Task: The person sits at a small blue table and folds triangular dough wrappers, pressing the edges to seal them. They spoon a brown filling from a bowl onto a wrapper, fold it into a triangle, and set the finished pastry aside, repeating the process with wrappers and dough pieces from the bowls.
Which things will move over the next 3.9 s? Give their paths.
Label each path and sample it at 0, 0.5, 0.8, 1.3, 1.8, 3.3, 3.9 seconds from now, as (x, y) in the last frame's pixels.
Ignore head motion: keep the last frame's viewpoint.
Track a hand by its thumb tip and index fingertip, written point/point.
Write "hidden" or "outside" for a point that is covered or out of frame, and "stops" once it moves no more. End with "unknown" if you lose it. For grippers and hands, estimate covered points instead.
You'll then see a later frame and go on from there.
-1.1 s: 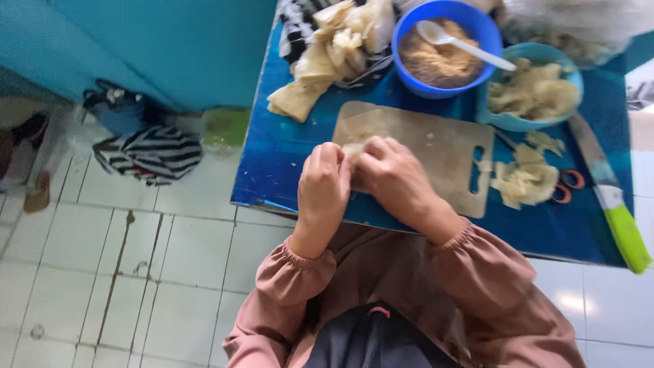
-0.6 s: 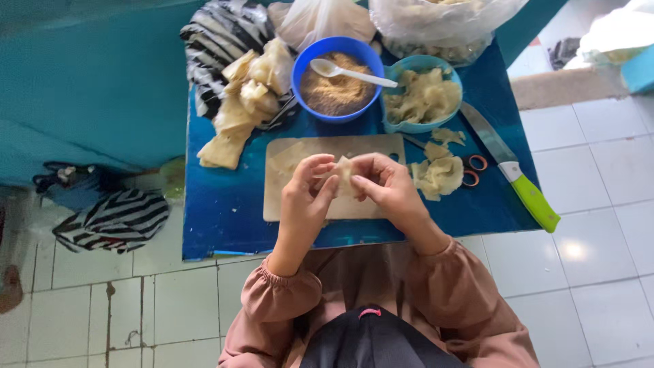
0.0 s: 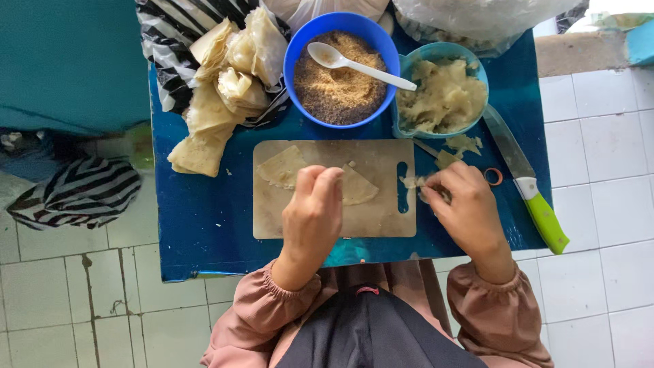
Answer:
triangular dough wrapper: (354, 187) (354, 187) (354, 187) (354, 187) (354, 187) (341, 171) (349, 172)
small folded dough piece: hidden (401, 174) (415, 177) (395, 170) (368, 195) (350, 176) (357, 176)
ragged dough wrapper scrap: (433, 190) (470, 174) (474, 169) (464, 190) (466, 177) stops
left hand: (338, 184)/(337, 171) (400, 181)/(408, 188) (403, 186)/(407, 171) (385, 175)/(391, 167) (368, 207)/(365, 186) (335, 178)/(322, 172) (342, 179)/(328, 177)
right hand: (426, 191)/(430, 187) (429, 191)/(418, 180) (424, 188)/(418, 171) (468, 163)/(466, 162) (384, 191)/(383, 185) (372, 166)/(353, 149) (401, 172)/(365, 150)

